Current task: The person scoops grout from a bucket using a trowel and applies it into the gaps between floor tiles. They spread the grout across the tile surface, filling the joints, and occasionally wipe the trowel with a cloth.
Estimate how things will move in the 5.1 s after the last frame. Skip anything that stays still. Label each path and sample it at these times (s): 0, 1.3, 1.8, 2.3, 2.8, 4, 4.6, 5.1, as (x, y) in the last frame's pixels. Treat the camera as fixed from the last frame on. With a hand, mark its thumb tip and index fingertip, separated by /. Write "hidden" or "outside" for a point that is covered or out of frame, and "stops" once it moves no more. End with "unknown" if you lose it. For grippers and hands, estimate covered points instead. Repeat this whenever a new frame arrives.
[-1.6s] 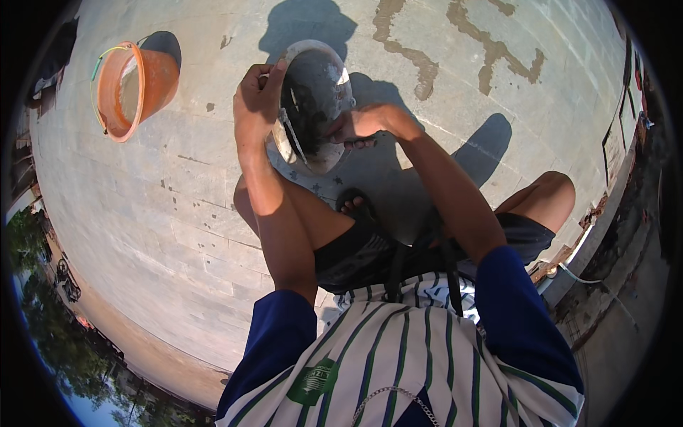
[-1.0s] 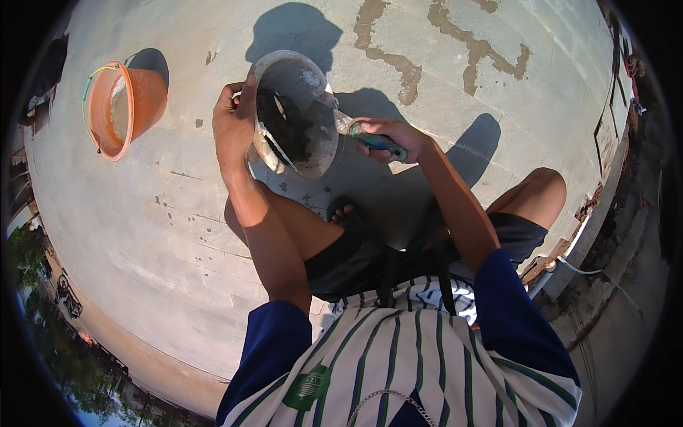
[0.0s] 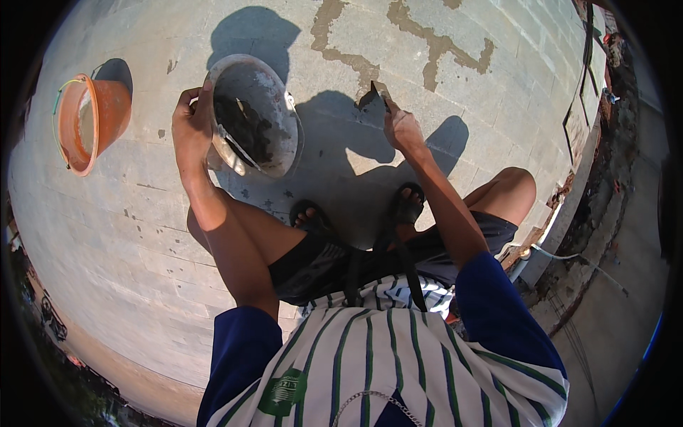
green-handled trowel: (388, 102) (386, 125) (373, 128) (365, 146) (386, 125) (371, 108) (375, 137) (381, 125)
right hand: (389, 114)/(391, 99) (403, 146)/(383, 126) (373, 149)/(374, 124) (372, 164)/(362, 137) (405, 143)/(382, 125) (366, 118)/(372, 101) (382, 157)/(375, 131) (401, 141)/(378, 125)

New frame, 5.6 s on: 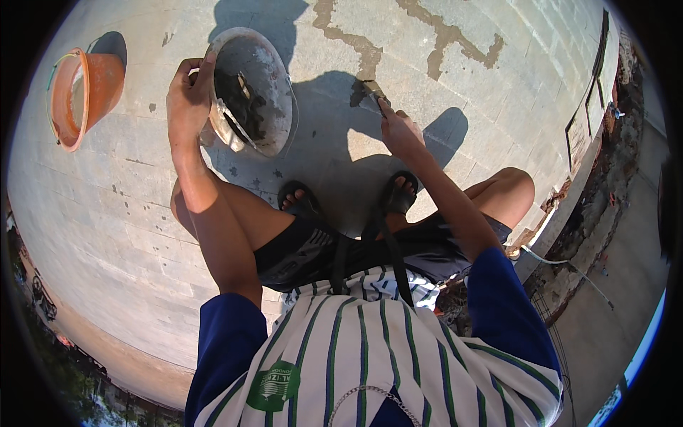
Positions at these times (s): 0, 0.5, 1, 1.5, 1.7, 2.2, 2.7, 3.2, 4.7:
white grout bucket: (249, 93) (244, 96) (258, 91) (248, 100) (251, 98) (231, 102) (197, 113) (212, 109) (193, 118)
green-handled trowel: (382, 102) (357, 135) (251, 89) (247, 122) (287, 105) (447, 136) (451, 111) (464, 117) (478, 104)
left hand: (211, 58)/(210, 67) (207, 58)/(208, 68) (221, 65)/(210, 80) (200, 81)/(198, 95) (207, 75)/(205, 85) (166, 99)/(171, 104) (135, 136)/(141, 124) (147, 126)/(153, 119) (134, 149)/(139, 136)
right hand: (384, 122)/(382, 99) (353, 152)/(358, 130) (262, 111)/(253, 103) (234, 135)/(245, 136) (275, 117)/(269, 118) (459, 139)/(445, 129) (444, 122)/(454, 111) (456, 126)/(465, 116) (474, 115)/(477, 101)

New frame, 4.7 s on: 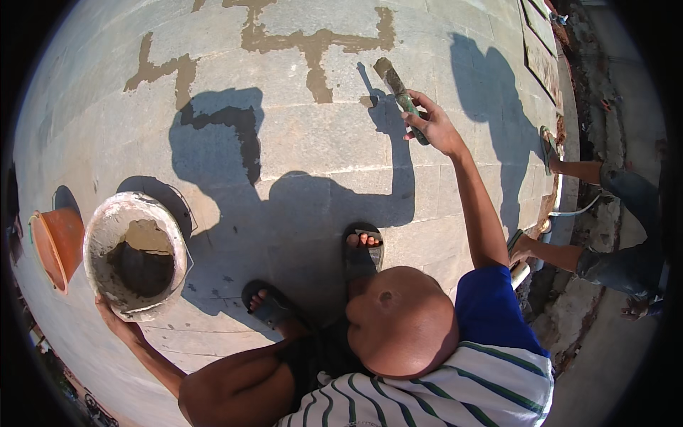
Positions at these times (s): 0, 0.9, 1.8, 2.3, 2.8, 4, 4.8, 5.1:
white grout bucket: (134, 256) (138, 254) (136, 253) (137, 253) (147, 242) (156, 252) (157, 252) (158, 245)
green-handled trowel: (403, 99) (370, 129) (402, 106) (390, 114) (390, 129) (183, 218) (227, 244) (233, 232)
left hand: (97, 300)/(101, 285) (101, 296)/(105, 283) (99, 297)/(104, 283) (101, 297)/(104, 285) (101, 281)/(105, 275) (128, 260)/(130, 260) (128, 259)/(130, 258) (125, 254)/(128, 254)
right hand: (404, 116)/(401, 96) (377, 155)/(375, 127) (423, 119)/(406, 107) (408, 128)/(394, 113) (388, 152)/(389, 128) (203, 220)/(201, 217) (229, 237)/(223, 243) (237, 225)/(226, 230)

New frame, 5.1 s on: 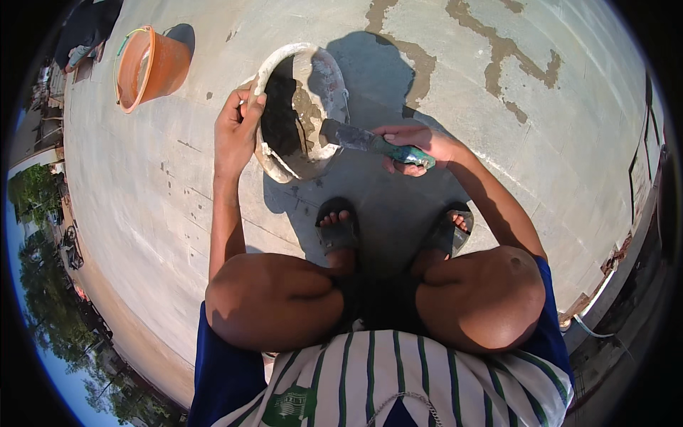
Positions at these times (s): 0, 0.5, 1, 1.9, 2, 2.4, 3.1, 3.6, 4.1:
white grout bucket: (300, 112) (298, 117) (293, 119) (290, 121) (299, 118) (291, 119) (295, 118) (294, 118) (300, 114)
green-handled trowel: (378, 143) (522, 169) (514, 164) (500, 170) (481, 155) (321, 136) (319, 122) (325, 131) (332, 124)
left hand: (259, 100)/(259, 104) (242, 106)/(244, 112) (236, 110)/(238, 116) (239, 112)/(241, 116) (247, 111)/(248, 115) (256, 110)/(256, 113) (259, 106)/(259, 109) (261, 106)/(261, 108) (263, 100)/(264, 103)
right hand: (391, 138)/(368, 139) (512, 177)/(519, 165) (514, 177)/(519, 164) (495, 177)/(498, 163) (477, 174)/(475, 159) (340, 147)/(329, 141) (339, 126)/(328, 123) (345, 136)/(329, 132) (356, 134)/(336, 123)

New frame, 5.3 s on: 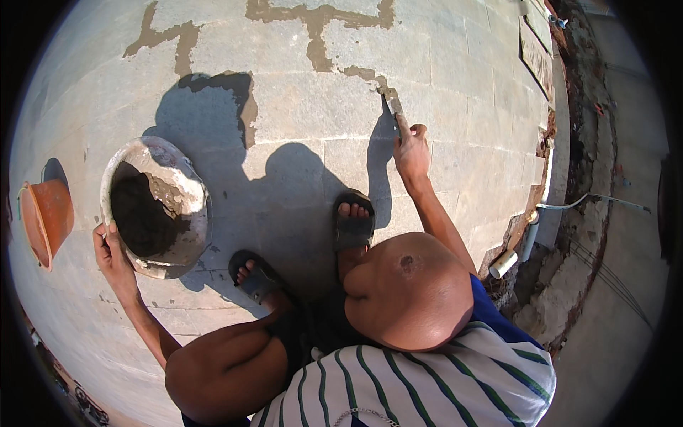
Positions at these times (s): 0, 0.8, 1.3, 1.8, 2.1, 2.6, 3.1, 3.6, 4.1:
green-handled trowel: (400, 118) (391, 122) (406, 105) (395, 142) (394, 130) (396, 130) (411, 123) (407, 109) (388, 100)
right hand: (403, 140)/(401, 116) (392, 138)/(392, 123) (404, 118)/(406, 103) (402, 154)/(397, 137) (393, 153)/(395, 133) (393, 150)/(395, 131) (421, 137)/(413, 121) (419, 126)/(415, 111) (391, 104)/(392, 103)

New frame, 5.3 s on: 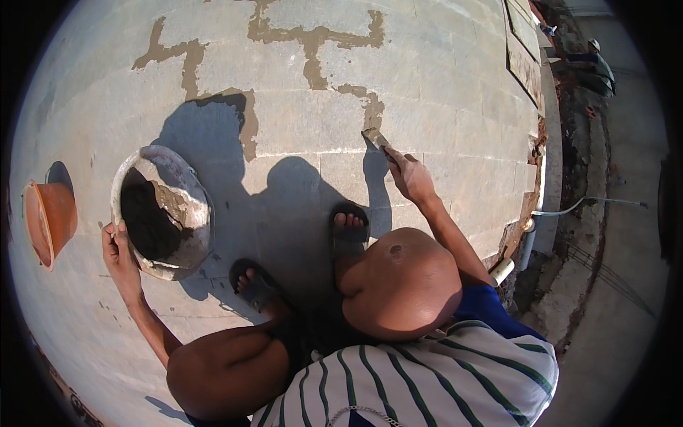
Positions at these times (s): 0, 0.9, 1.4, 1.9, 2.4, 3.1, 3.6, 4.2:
green-handled trowel: (386, 149) (380, 166) (387, 163) (418, 155) (401, 87) (389, 108) (402, 108) (398, 128)
right hand: (395, 165)/(392, 148) (381, 182)/(383, 166) (382, 179)/(387, 162) (428, 166)/(423, 146) (419, 76)/(399, 80) (400, 105)/(380, 111) (418, 101)/(394, 105) (412, 123)/(394, 122)

